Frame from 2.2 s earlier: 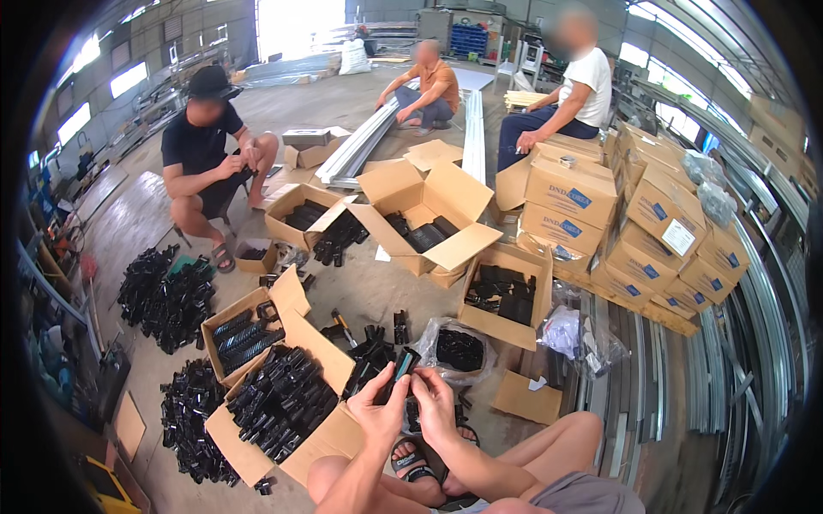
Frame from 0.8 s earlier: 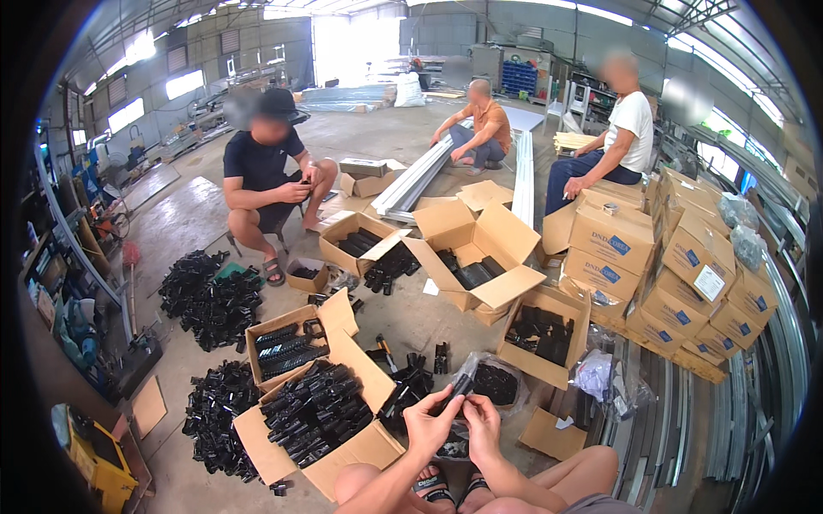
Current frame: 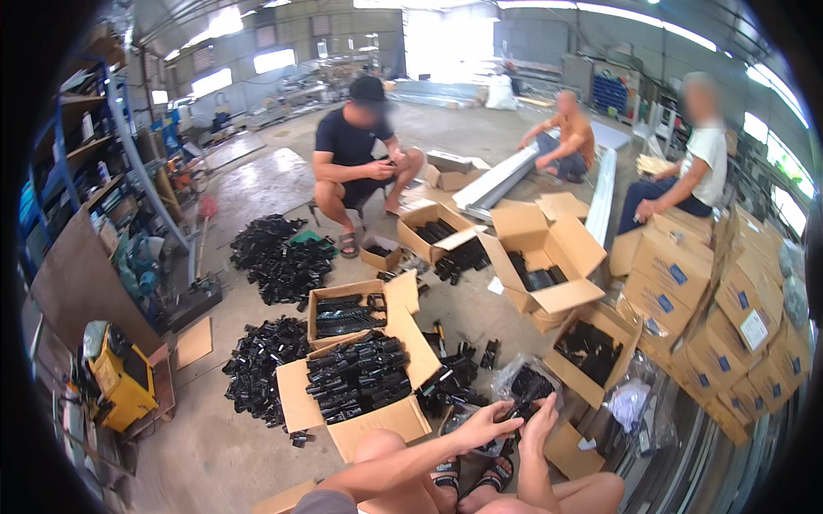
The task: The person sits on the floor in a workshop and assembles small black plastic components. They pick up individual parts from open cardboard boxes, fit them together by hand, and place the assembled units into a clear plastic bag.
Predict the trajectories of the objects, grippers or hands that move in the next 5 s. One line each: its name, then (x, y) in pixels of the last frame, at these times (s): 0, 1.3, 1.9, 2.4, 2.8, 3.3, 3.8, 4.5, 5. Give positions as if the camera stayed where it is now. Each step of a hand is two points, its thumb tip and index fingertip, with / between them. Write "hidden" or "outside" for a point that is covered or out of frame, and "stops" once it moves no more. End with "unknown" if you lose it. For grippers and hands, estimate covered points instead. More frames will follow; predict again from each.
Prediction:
black T-shaped pipe clamp: (519, 410) (514, 397) (509, 393) (504, 383) (505, 386) (479, 376) (475, 374) (477, 369) (480, 382)
left hand: (518, 421)/(518, 408) (503, 406)/(504, 404) (501, 409)/(502, 406) (497, 399)/(501, 404) (497, 406)/(503, 404) (470, 393)/(469, 372) (460, 387)/(460, 370) (461, 382)/(461, 366) (469, 395)/(471, 381)
right hand: (553, 393)/(531, 405) (524, 393)/(517, 394) (517, 392)/(514, 392) (492, 418)/(529, 374) (493, 423)/(531, 377) (513, 404)/(534, 385) (525, 398)/(527, 396) (523, 401)/(524, 398) (494, 378)/(497, 371)

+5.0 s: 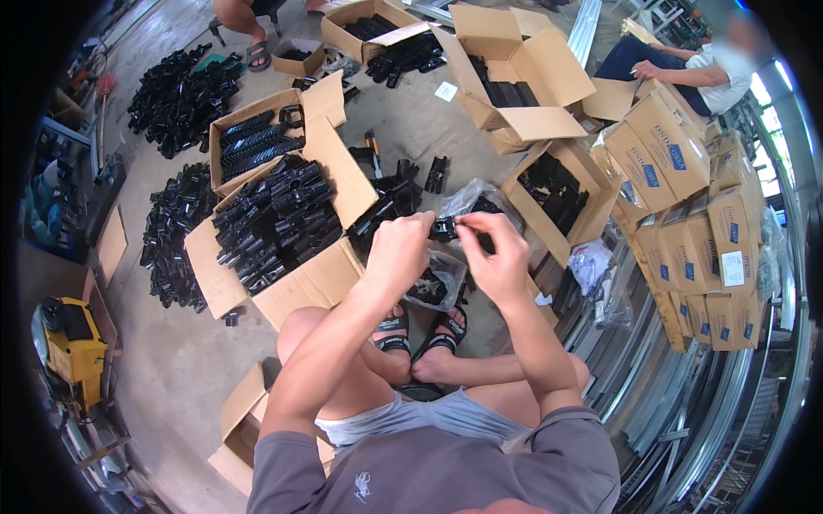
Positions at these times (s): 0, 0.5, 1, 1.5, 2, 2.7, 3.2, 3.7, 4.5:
black T-shaped pipe clamp: (444, 229) (444, 239) (446, 240) (448, 241) (448, 241) (456, 232) (429, 179) (413, 156) (414, 159)
left hand: (426, 243)/(428, 222) (428, 252)/(429, 240) (430, 252)/(431, 242) (433, 253)/(434, 239) (434, 254)/(432, 240) (436, 249)/(436, 226) (415, 206)/(409, 192) (400, 189)/(401, 178) (399, 194)/(398, 184)
right hand: (466, 228)/(472, 218) (452, 245)/(453, 239) (454, 243)/(452, 235) (456, 242)/(456, 234) (452, 242)/(456, 235) (462, 236)/(474, 215) (440, 272)/(441, 270) (430, 289)/(430, 285) (426, 294)/(428, 288)

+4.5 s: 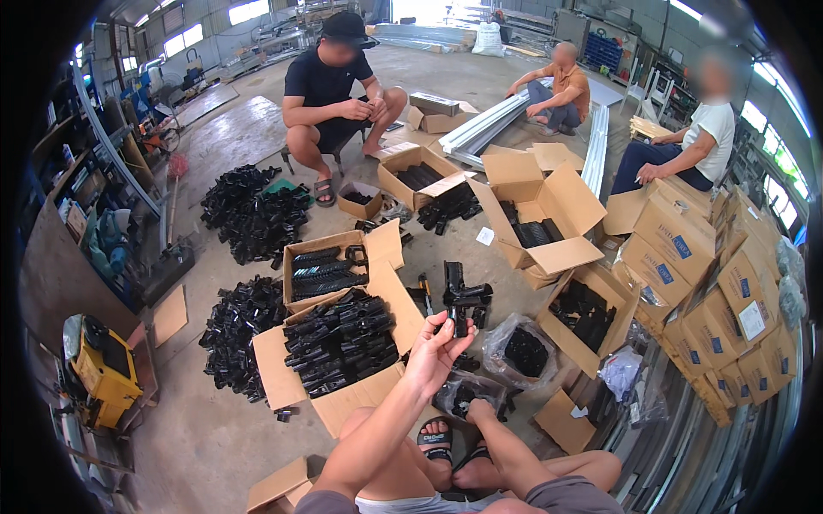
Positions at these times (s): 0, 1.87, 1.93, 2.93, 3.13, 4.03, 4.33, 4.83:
black T-shaped pipe clamp: (459, 297) (471, 308) stops
left hand: (448, 323)/(448, 316) (465, 334)/(457, 319) stops
right hand: (470, 415)/(473, 410) (483, 327)/(483, 320) stops

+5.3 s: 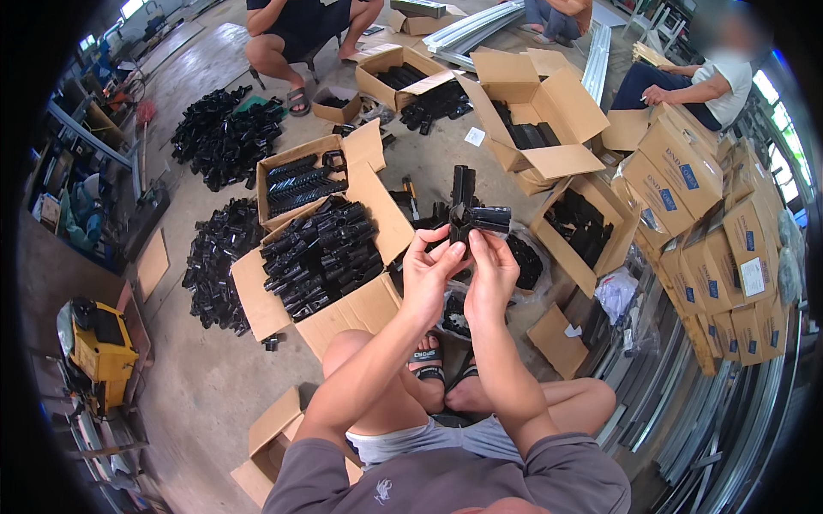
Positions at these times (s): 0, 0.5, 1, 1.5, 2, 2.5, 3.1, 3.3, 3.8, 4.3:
black T-shaped pipe clamp: (463, 215) (465, 219) (503, 256) (516, 331) (474, 268) hidden hidden hidden hidden hidden
left hand: (457, 246)/(449, 230) (444, 250)/(452, 235) (489, 279)/(482, 265) (489, 289)/(480, 261) (480, 368)/(482, 353) (478, 362)/(481, 346) (476, 360)/(481, 343) (478, 357)/(488, 337) (479, 349)/(486, 328) (487, 328)/(513, 294)
right hand: (473, 236)/(476, 231) (492, 261)/(513, 247) (519, 269)/(527, 258) (521, 327)/(526, 324) (480, 262)/(486, 254) (510, 266)/(509, 263) (524, 221)/(525, 232) (507, 302)/(512, 300) (499, 333)/(499, 322) (518, 325)/(518, 322)

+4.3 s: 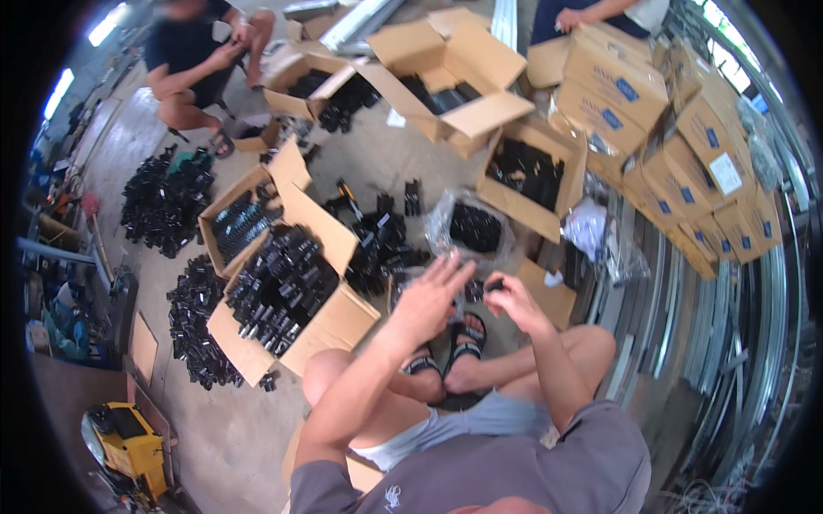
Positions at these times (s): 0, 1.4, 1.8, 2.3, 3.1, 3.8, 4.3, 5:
black T-shaped pipe clamp: (478, 289) (426, 251) (417, 256) (429, 267) (433, 258) (435, 262) (435, 261) (400, 251)
left hand: (452, 308)/(468, 267) (442, 263)/(442, 250) (435, 272)/(432, 257) (445, 283)/(444, 264) (438, 283)/(443, 270) (439, 285)/(443, 272) (439, 287)/(441, 273) (407, 274)/(395, 255)
right hand: (487, 295)/(486, 291) (447, 278)/(448, 249) (462, 283)/(455, 252) (473, 253)/(470, 238) (460, 263)/(467, 247) (458, 265)/(466, 247) (458, 264)/(467, 245) (491, 228)/(490, 228)

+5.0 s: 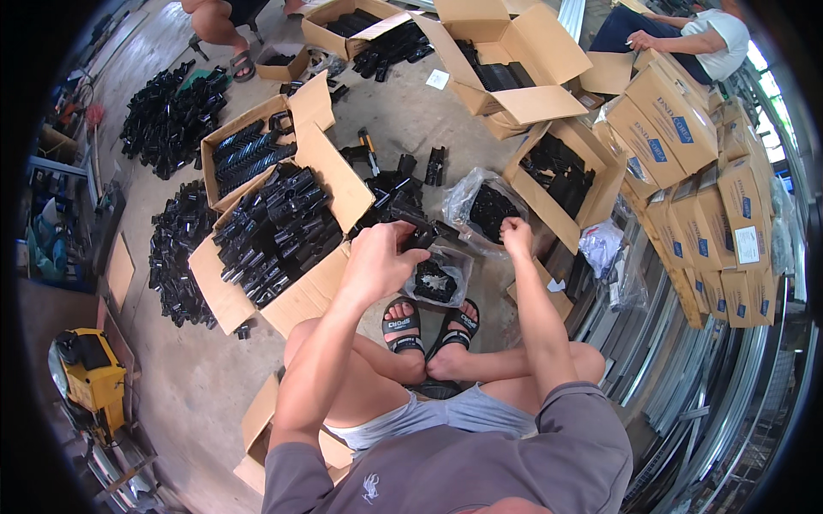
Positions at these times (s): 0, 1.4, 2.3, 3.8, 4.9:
black T-shaped pipe clamp: (419, 227) (425, 242) (433, 242) (444, 236) (454, 237)
left hand: (422, 255)/(411, 231) (420, 261)/(410, 229) (423, 266)/(412, 235) (447, 263)/(441, 240) (448, 261)/(448, 234)
right hand: (507, 218)/(505, 218) (440, 247)/(437, 237) (446, 261)/(438, 251) (479, 251)/(465, 235) (494, 254)/(496, 239)

